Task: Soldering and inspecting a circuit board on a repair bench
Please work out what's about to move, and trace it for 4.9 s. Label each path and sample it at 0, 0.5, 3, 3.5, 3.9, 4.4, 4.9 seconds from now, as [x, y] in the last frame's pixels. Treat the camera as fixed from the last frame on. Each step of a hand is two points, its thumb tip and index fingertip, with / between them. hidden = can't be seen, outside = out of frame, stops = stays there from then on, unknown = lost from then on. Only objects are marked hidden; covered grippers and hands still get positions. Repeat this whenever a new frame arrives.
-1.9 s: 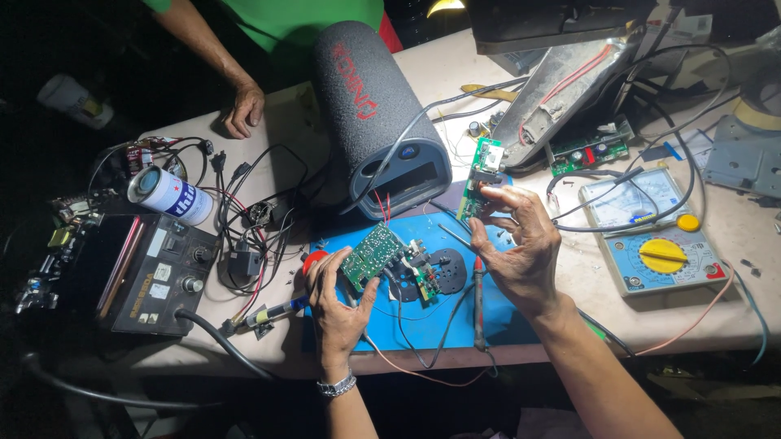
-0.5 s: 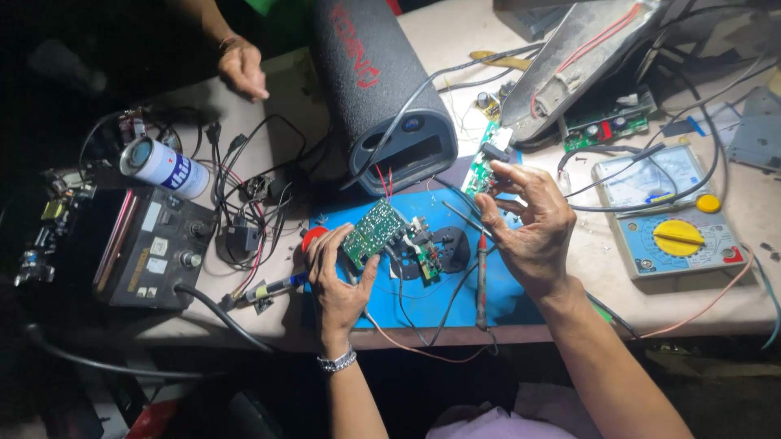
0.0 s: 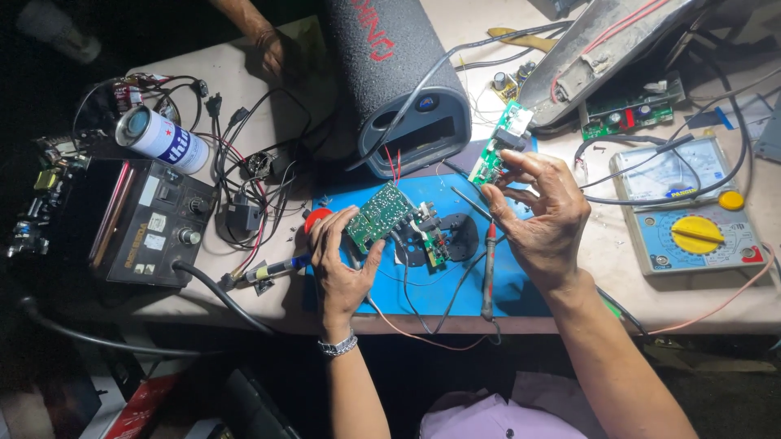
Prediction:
narrow green circuit board with ports: [502, 145] [498, 145] [508, 142] [508, 143] [509, 143] [482, 145] [464, 152]
right hand: [484, 185]/[506, 150] [482, 190]/[500, 153] [499, 187]/[516, 151] [499, 186]/[517, 151] [506, 190]/[521, 155] [495, 194]/[508, 160] [499, 184]/[504, 166]

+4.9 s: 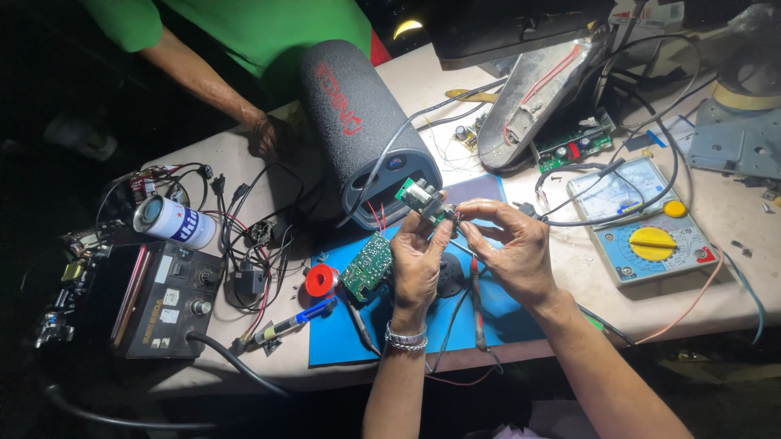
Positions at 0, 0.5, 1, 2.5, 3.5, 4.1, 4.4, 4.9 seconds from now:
narrow green circuit board with ports: [426, 201] [427, 209] [428, 208] [443, 226] [429, 203] [428, 204] [428, 206] [424, 223]
left hand: [454, 221]/[443, 196] [454, 222]/[444, 201] [455, 222]/[445, 204] [457, 226]/[446, 206] [438, 217]/[441, 199] [436, 218]/[438, 194] [439, 219]/[438, 202] [438, 230]/[431, 225]

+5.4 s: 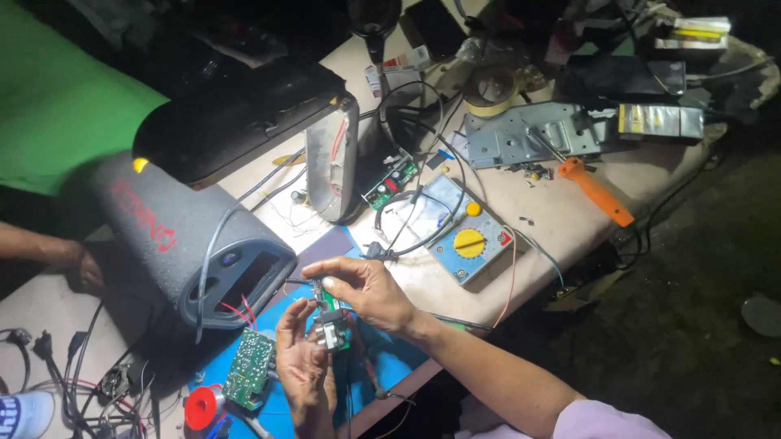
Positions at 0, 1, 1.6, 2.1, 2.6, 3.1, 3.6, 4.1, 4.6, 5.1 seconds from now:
narrow green circuit board with ports: [330, 317] [312, 354] [286, 331] [325, 339] [356, 358] stops
black magnifying glass on stand: [373, 18] [373, 18] [417, 11] [482, 309] [391, 375] [391, 379] stops
left hand: [325, 344]/[300, 303] [322, 370]/[299, 351] [291, 338]/[281, 316] [333, 354]/[313, 320] [372, 381]/[346, 344] [378, 380]/[349, 341] [376, 374]/[351, 343] stops
right hand: [322, 285]/[304, 276] [388, 48]/[403, 38] outside [491, 325]/[480, 312] [404, 410]/[402, 395] [401, 413]/[409, 408] [409, 420]/[417, 410] [411, 423]/[417, 408] [410, 420]/[415, 404] [410, 420]/[411, 400]

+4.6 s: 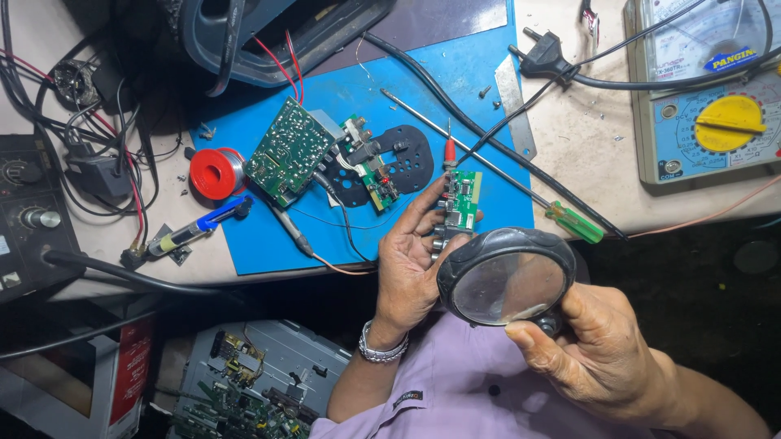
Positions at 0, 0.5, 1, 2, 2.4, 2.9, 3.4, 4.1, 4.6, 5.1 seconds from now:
narrow green circuit board with ports: [459, 210] [459, 210] [459, 209] [460, 210] [460, 211] [461, 211] [459, 211] [459, 228] stops
black magnifying glass on stand: [508, 278] [505, 275] [506, 276] [512, 278] [514, 277] [516, 276] [506, 282] [663, 322] hidden hidden
left hand: [470, 239]/[444, 178] [472, 240]/[445, 178] [471, 239]/[444, 178] [471, 241]/[446, 183] [472, 241]/[447, 183] [472, 242]/[448, 184] [472, 243]/[447, 184] [473, 261]/[451, 192] [471, 261]/[445, 189] [468, 257]/[445, 187]
right hand: [517, 334]/[520, 309] [516, 332]/[514, 299] [517, 333]/[512, 299] [521, 335]/[526, 314] [524, 335]/[526, 313] [526, 333]/[528, 312] [515, 337]/[522, 315] outside unknown

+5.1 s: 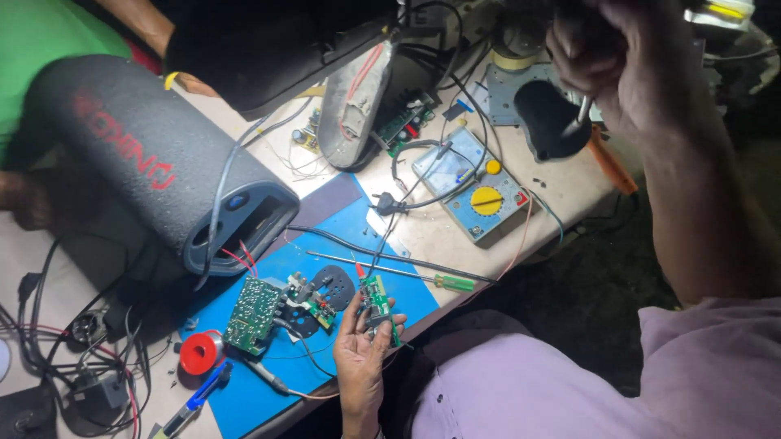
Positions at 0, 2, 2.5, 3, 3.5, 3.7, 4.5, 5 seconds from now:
narrow green circuit board with ports: [378, 310] [309, 348] [302, 366] [294, 326] [276, 338] [268, 336] [257, 346] [279, 327]
narrow green circuit board with ports: [311, 301] [311, 301] [311, 301] [305, 295] [300, 304] [297, 306] [292, 314] [346, 289]
black magnifying glass on stand: [564, 98] hidden hidden [505, 199] stops
left hand: [388, 323]/[362, 288] [333, 355]/[300, 334] [318, 347]/[285, 336] [292, 326]/[291, 306] [285, 326]/[286, 319] [279, 329]/[278, 319] [268, 338]/[259, 324] [286, 322]/[275, 304]
right hand: outside/[600, 52] [538, 265]/[516, 232] [335, 314]/[326, 300] [304, 339]/[296, 302] [296, 353]/[293, 298] [288, 363]/[292, 273] [281, 372]/[270, 291] [342, 339]/[325, 251]

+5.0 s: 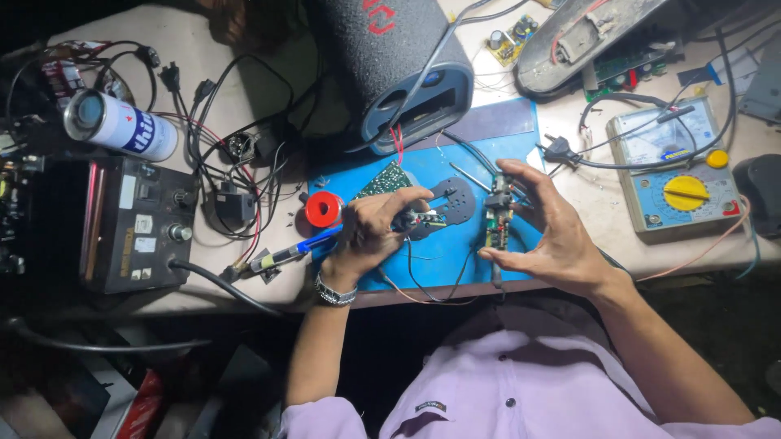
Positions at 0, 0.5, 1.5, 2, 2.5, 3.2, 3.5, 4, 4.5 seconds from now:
narrow green circuit board with ports: [419, 221] [425, 221] [474, 209] [478, 225] [474, 228] [442, 227] [433, 227] [434, 225] [452, 212]
narrow green circuit board with ports: [498, 216] [508, 141] [507, 135] stops
left hand: [423, 220]/[428, 198] [427, 225]/[436, 199] [444, 239]/[425, 194] [419, 216]/[424, 214] [421, 215]/[422, 214] [413, 227]/[420, 218] [417, 225]/[414, 211] [418, 227]/[409, 211] [434, 223]/[433, 215]
right hand: [481, 258]/[504, 168] [504, 188]/[516, 98] [478, 209]/[469, 205] [484, 241]/[481, 208] [484, 248]/[480, 213] [451, 222]/[442, 189] [445, 224]/[434, 187] [451, 225]/[436, 189] [457, 225]/[452, 181]

